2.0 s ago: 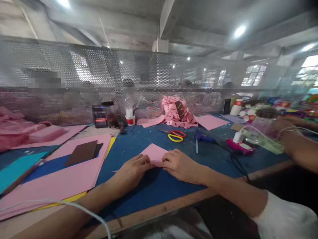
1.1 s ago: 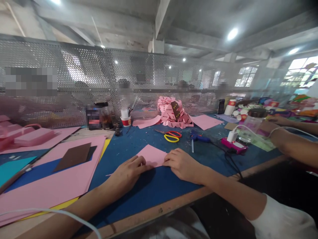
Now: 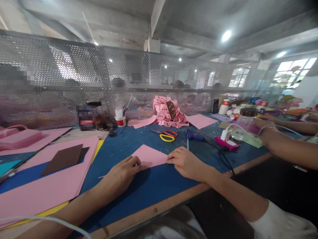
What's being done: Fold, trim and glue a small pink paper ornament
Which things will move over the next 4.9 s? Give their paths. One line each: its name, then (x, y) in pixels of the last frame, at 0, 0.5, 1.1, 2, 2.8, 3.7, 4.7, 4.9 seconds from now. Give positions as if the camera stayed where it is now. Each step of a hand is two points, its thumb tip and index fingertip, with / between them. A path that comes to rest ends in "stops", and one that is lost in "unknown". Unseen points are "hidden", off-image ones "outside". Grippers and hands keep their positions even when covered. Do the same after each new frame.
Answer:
left hand: (136, 169)/(150, 167) (136, 168)/(150, 167) (136, 168)/(149, 168) (136, 169)/(150, 166) (136, 169)/(150, 166) (137, 169)/(150, 167) (135, 169)/(145, 171) (133, 170)/(143, 172)
right hand: (175, 163)/(167, 164) (167, 161)/(168, 160) (168, 159)/(171, 159) (173, 158)/(176, 158) (177, 156)/(177, 156) (181, 155)/(176, 155) (155, 164)/(153, 164) (156, 164)/(153, 164)

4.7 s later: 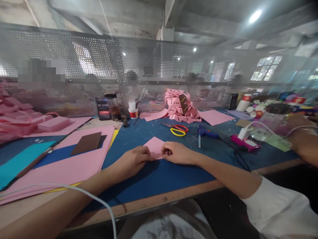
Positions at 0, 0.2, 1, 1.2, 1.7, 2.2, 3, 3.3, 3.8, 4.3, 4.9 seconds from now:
left hand: (146, 159)/(156, 161) (145, 159)/(154, 162) (138, 160)/(145, 164) (136, 161)/(142, 165) (127, 162)/(133, 166) (124, 163)/(131, 165) (116, 165)/(125, 166) (112, 167)/(120, 167) (113, 165)/(127, 161) (123, 166)/(133, 166) (138, 162)/(147, 162)

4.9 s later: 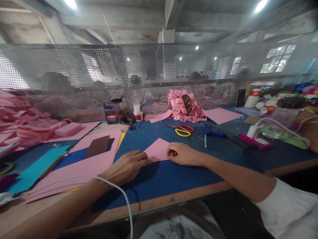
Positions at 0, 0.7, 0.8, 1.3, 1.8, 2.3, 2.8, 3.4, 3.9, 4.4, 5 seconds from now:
left hand: (144, 163)/(152, 164) (128, 166)/(137, 166) (124, 167)/(135, 166) (150, 161)/(153, 162) (152, 161)/(152, 163) (151, 158)/(151, 162) (152, 159)/(152, 162) (155, 157)/(152, 159) (153, 158)/(150, 158) (145, 160)/(142, 160) (138, 162)/(137, 162)

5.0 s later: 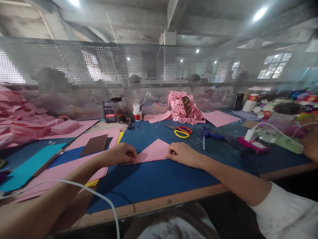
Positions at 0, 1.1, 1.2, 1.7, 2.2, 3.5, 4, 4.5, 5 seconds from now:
left hand: (137, 162)/(135, 162) (136, 161)/(136, 158) (142, 159)/(141, 158) (156, 157)/(152, 160) (156, 156)/(151, 160) (155, 157)/(153, 157) (155, 157)/(159, 160) (154, 159)/(159, 161) (153, 159)/(158, 161)
right hand: (166, 157)/(171, 156) (167, 157)/(171, 156) (167, 157)/(171, 156) (167, 157)/(171, 156) (177, 158)/(179, 156) (187, 157)/(191, 155) (188, 157)/(191, 153) (169, 158)/(167, 157) (168, 158)/(166, 159)

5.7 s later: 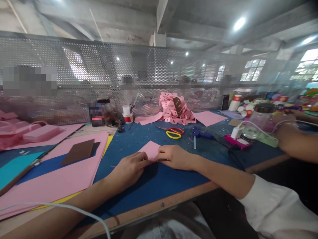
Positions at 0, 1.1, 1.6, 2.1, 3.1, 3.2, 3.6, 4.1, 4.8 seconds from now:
left hand: (144, 164)/(153, 163) (149, 159)/(149, 161) (148, 160)/(150, 161) (146, 160)/(147, 162) (144, 162)/(143, 163) (144, 162)/(143, 163) (139, 163)/(139, 163) (135, 164)/(135, 164) (129, 165)/(129, 166)
right hand: (160, 162)/(155, 162) (159, 160)/(158, 159) (161, 160)/(159, 158) (163, 159)/(162, 159) (164, 159)/(163, 159) (165, 159)/(164, 159) (167, 159)/(166, 159) (170, 158)/(168, 158) (174, 157)/(172, 157)

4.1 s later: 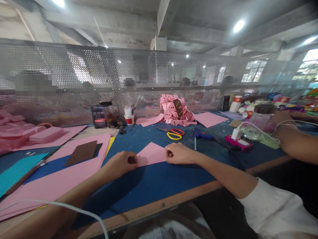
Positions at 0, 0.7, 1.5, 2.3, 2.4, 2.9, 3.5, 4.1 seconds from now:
left hand: (136, 164)/(136, 165) (131, 166)/(131, 167) (124, 167)/(125, 168) (121, 167)/(121, 169) (121, 167)/(121, 169) (121, 168)/(119, 172) (141, 164)/(142, 164) (140, 164)/(142, 166)
right hand: (170, 159)/(169, 159) (174, 157)/(173, 158) (181, 156)/(179, 157) (184, 155)/(183, 156) (186, 154)/(184, 156) (184, 148)/(183, 149) (166, 161)/(167, 160) (164, 161)/(166, 160)

